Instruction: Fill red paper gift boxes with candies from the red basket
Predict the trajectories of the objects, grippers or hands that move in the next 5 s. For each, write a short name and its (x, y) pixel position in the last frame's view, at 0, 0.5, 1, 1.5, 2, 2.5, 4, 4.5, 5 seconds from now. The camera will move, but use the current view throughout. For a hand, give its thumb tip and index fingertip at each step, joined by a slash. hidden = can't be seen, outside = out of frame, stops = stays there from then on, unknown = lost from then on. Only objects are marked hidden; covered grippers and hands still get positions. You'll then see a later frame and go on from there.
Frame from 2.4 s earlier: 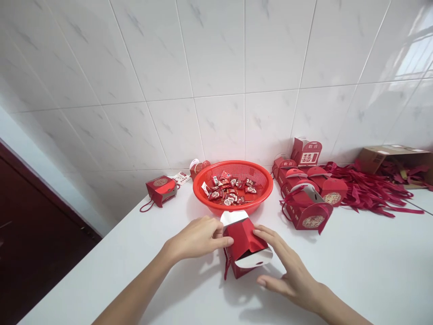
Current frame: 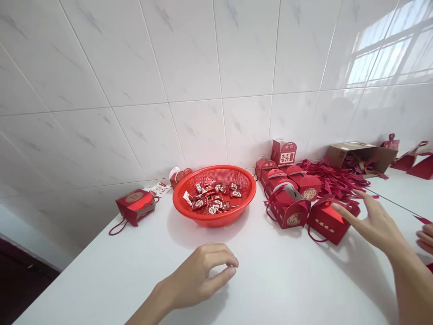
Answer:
red gift box with round gold emblem: (136, 206) (136, 206) (136, 206) (130, 206) (171, 256) (227, 261) (232, 255) (232, 254) (230, 257)
left hand: (233, 268)/(236, 277) (202, 268)/(206, 276) unknown

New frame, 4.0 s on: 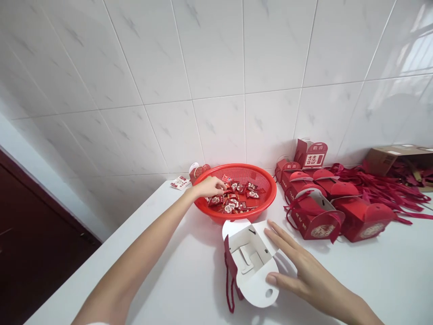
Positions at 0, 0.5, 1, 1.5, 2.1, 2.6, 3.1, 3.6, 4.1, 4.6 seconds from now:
red gift box with round gold emblem: (249, 260) (250, 259) (248, 262) (249, 262) (248, 265) (245, 264) (246, 265) (247, 269) (237, 270) (254, 284)
handful of red wrapped candies: hidden hidden hidden (228, 189) (244, 230) (242, 262) (242, 262) (242, 262) hidden hidden
left hand: (223, 195)/(227, 192) (224, 202)/(230, 195) (237, 200)/(238, 193) (231, 198)/(236, 195) (243, 232)/(255, 226) (237, 199)/(245, 200) (237, 197)/(246, 197) (231, 248)/(244, 240) (228, 258)/(229, 226) (244, 268)/(251, 246)
right hand: (267, 275)/(265, 229) (265, 276)/(264, 231) (262, 276)/(262, 232) (263, 277)/(262, 234) (262, 279)/(259, 236) (262, 279)/(258, 236) (262, 279)/(258, 236) (264, 274)/(258, 235) (262, 299)/(253, 251) (267, 260)/(263, 240)

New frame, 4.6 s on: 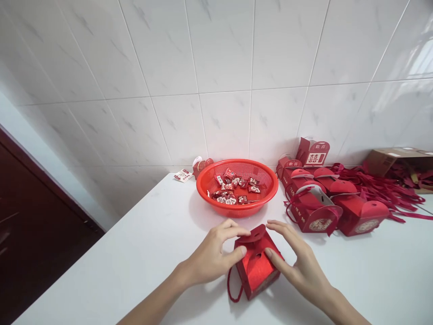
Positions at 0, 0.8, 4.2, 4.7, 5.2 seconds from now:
red gift box with round gold emblem: (258, 262) (280, 259) hidden hidden hidden
red gift box with square label: hidden hidden hidden (132, 240) (171, 234)
red gift box with square label: hidden hidden hidden (177, 205) (173, 192)
left hand: (247, 251)/(253, 233) (269, 270)/(272, 247) unknown
right hand: (267, 246)/(265, 228) (283, 268)/(283, 233) unknown

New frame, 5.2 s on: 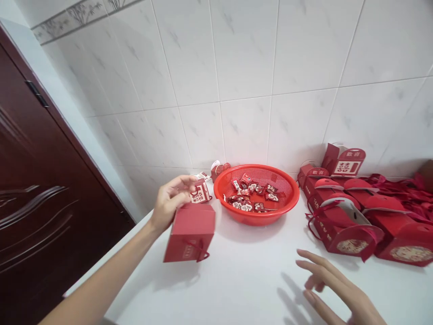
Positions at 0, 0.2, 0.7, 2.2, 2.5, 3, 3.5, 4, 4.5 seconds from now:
red gift box with square label: (191, 232) (241, 237) (257, 261) (248, 260) (248, 255) (249, 257) (248, 258) (247, 255) (251, 257)
left hand: (193, 197)/(198, 183) (228, 218)/(236, 214) (242, 233)/(250, 243) (233, 240)/(242, 227) (235, 240)/(244, 228) (236, 242)/(244, 231) (233, 239)/(243, 226) (228, 242)/(237, 226) (227, 247)/(233, 228)
right hand: (305, 288)/(294, 257) (286, 266)/(275, 231) (270, 255)/(263, 242) (264, 292)/(264, 253) (266, 291)/(264, 249) (266, 291)/(264, 250) (266, 290)/(264, 239) (270, 274)/(267, 232) (274, 268)/(268, 232)

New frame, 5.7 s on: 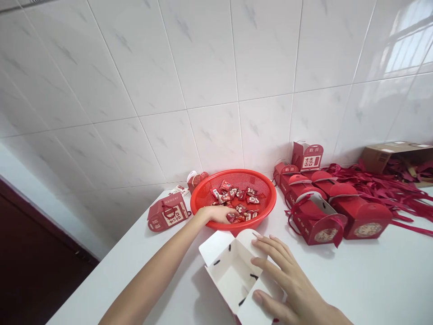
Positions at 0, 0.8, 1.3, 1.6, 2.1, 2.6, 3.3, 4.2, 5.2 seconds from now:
handful of red wrapped candies: hidden (234, 215) (234, 209) (236, 207) (226, 203) (232, 215) hidden hidden (223, 203)
left hand: (230, 230)/(240, 219) (231, 226)/(236, 222) (231, 214)/(239, 202) (234, 213)/(239, 196) (231, 202)/(232, 197) (227, 220)/(236, 220) (221, 227)/(220, 222) unknown

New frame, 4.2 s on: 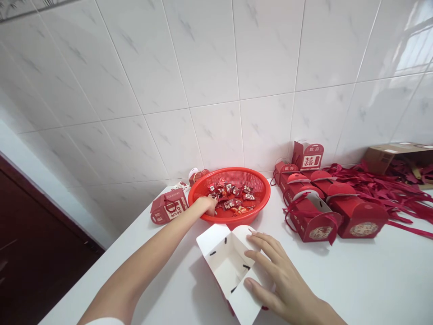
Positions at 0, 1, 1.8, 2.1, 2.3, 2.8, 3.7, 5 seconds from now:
handful of red wrapped candies: hidden (222, 199) (219, 206) (216, 201) (217, 202) (231, 277) stops
right hand: (248, 277)/(245, 258) (248, 277)/(245, 260) (249, 277)/(245, 261) (249, 277)/(246, 260) (248, 278)/(245, 261) (248, 279)/(243, 261) (248, 277)/(245, 259) (251, 282)/(249, 235)

